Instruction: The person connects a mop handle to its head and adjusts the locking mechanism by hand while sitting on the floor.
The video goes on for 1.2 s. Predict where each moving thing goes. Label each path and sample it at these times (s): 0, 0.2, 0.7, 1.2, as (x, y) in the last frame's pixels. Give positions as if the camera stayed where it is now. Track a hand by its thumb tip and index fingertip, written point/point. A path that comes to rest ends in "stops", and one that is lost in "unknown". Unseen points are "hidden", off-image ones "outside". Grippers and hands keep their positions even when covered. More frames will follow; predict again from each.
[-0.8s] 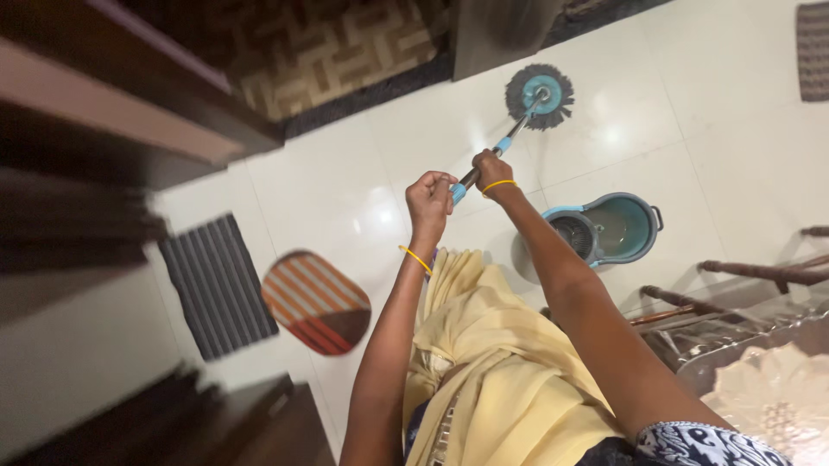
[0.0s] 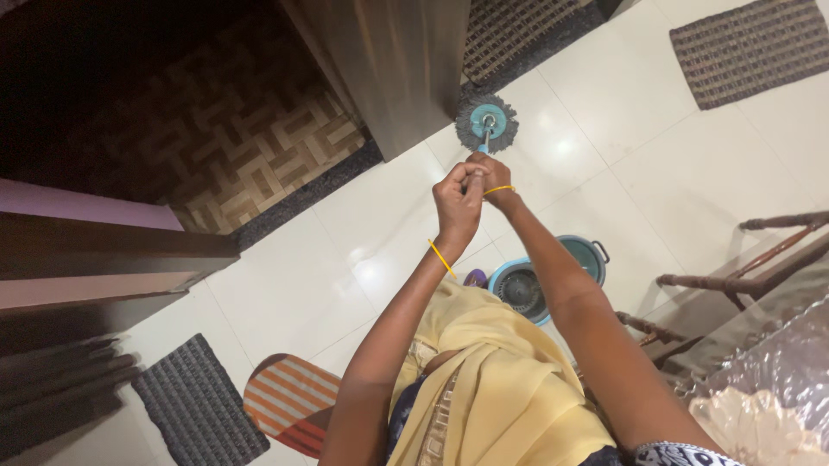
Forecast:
spin mop with blue head and steel handle: (486, 146) (501, 109) outside outside
left hand: (479, 173)/(486, 173) (498, 120)/(506, 117) outside outside
right hand: (464, 172)/(471, 168) (477, 139)/(478, 135) (522, 29)/(520, 25) outside

